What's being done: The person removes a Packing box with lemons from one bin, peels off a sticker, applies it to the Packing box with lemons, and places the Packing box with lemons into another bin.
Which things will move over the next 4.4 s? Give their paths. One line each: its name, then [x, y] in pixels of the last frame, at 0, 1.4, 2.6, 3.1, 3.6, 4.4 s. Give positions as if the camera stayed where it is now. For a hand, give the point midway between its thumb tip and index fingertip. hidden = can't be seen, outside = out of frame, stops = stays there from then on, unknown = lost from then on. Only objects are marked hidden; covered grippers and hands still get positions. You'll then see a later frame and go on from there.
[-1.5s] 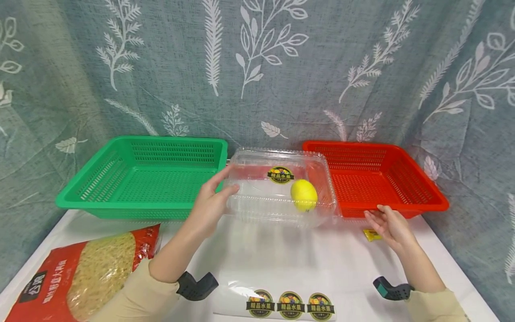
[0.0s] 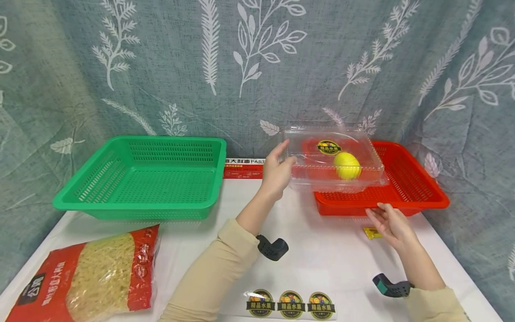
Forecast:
clear plastic box with a lemon inside: [332, 158] [358, 168] [355, 175] stops
left hand: [280, 149] [311, 158] [325, 167] [324, 173] [329, 181] [328, 183]

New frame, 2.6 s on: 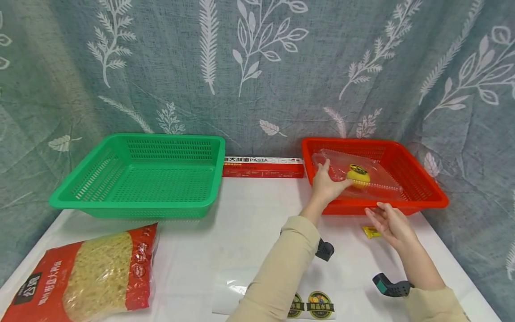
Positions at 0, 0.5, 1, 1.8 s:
left hand: [325, 168] [324, 174] [329, 182] [328, 184]

